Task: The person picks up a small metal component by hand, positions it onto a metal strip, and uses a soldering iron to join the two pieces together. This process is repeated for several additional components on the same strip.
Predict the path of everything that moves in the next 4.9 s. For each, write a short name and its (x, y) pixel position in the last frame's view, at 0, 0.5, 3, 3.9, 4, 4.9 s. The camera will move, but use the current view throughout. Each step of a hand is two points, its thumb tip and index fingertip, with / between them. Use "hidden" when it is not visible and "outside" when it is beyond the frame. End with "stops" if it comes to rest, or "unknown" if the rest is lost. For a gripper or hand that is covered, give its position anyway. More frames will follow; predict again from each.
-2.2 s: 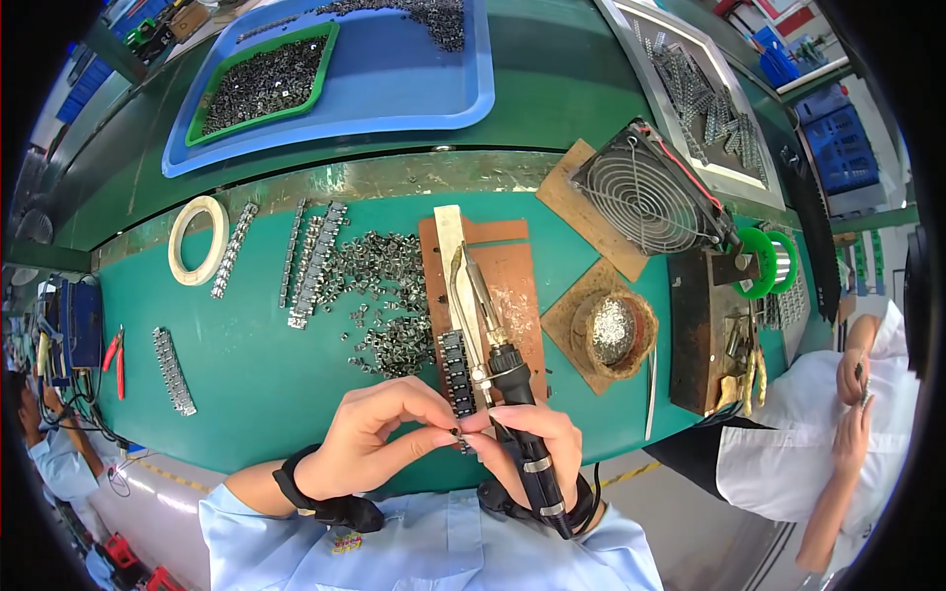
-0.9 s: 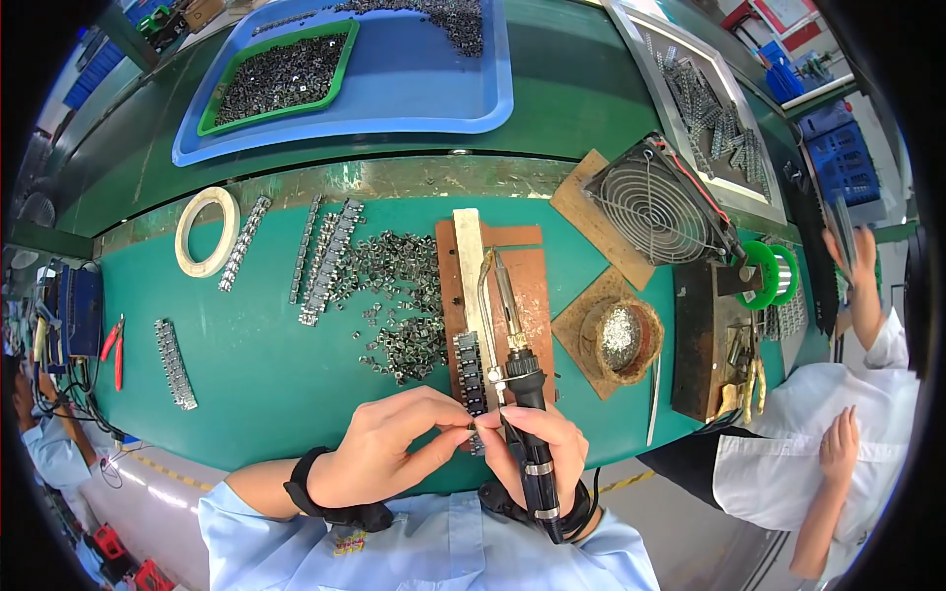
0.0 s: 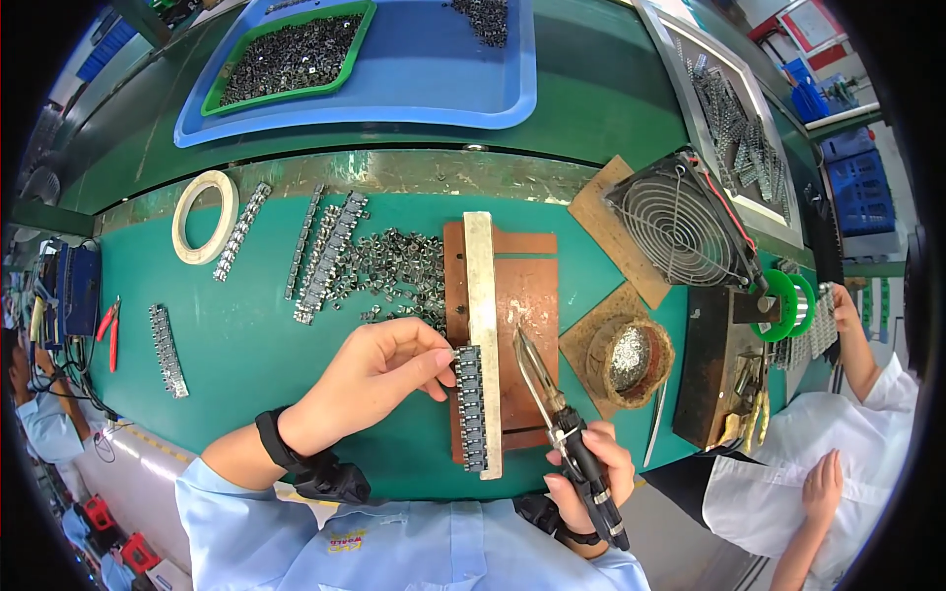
black soldering iron: (571, 440) (555, 447) (541, 454) (577, 444) stops
left hand: (447, 357)/(449, 361) (446, 358)/(451, 364) (448, 356)/(453, 368) (444, 355)/(451, 364) (431, 347)/(434, 351) (384, 372)/(391, 351)
right hand: (536, 485)/(584, 431) (530, 491)/(567, 444) (527, 499)/(554, 453) (541, 484)/(596, 450) stops

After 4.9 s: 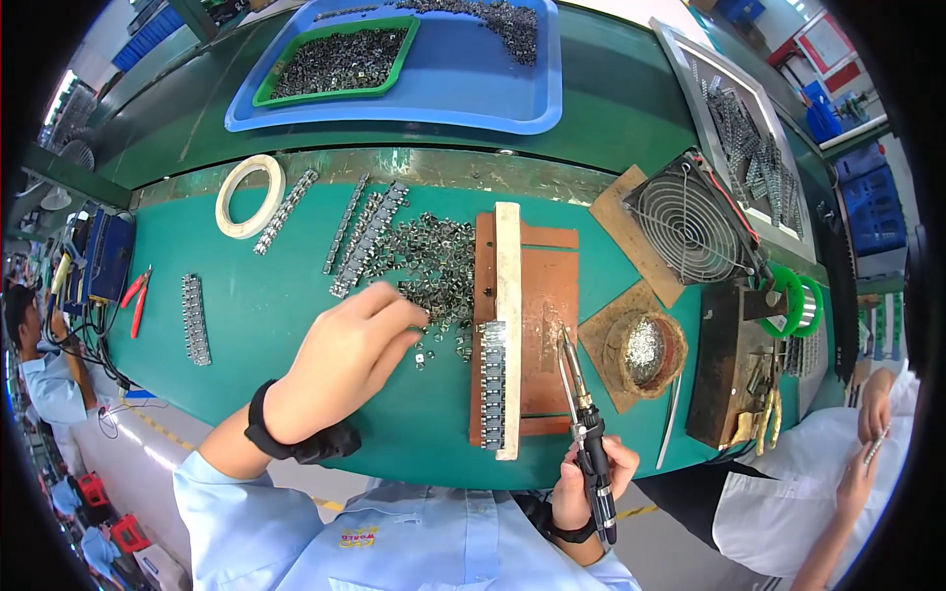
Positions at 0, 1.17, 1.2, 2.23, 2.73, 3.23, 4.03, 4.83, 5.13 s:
left hand: (411, 346)/(419, 325) (427, 352)/(432, 341) (426, 349)/(430, 339) (458, 348)/(461, 341) (468, 347)/(467, 341) (467, 347)/(466, 341) (468, 345)/(467, 343) (469, 348)/(473, 354) (470, 348)/(474, 354)

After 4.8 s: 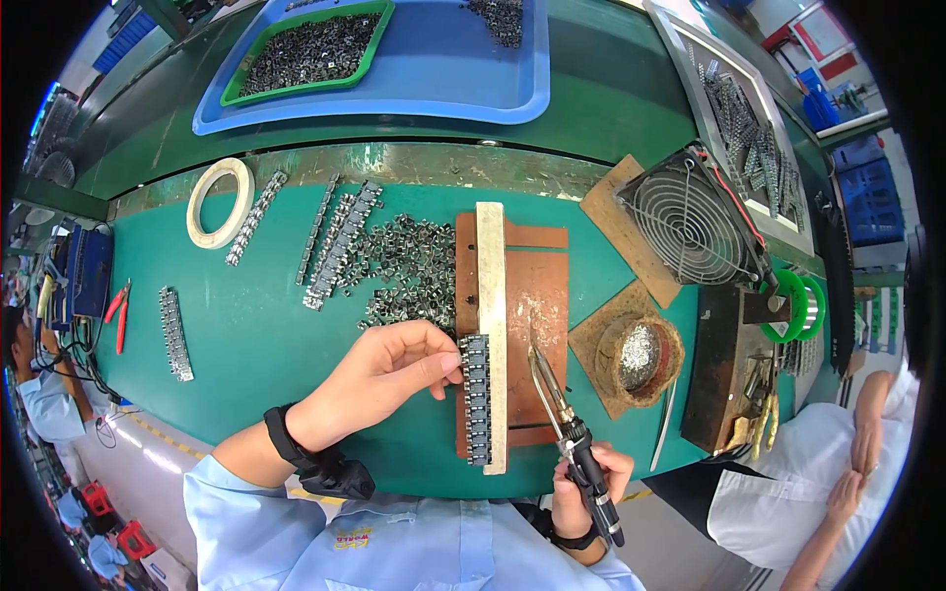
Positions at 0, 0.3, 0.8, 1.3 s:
black soldering iron: (576, 445) (577, 463) (552, 458) (552, 456)
right hand: (547, 491)/(596, 453) (552, 508)/(603, 471) (528, 493)/(574, 462) (534, 498)/(571, 464)

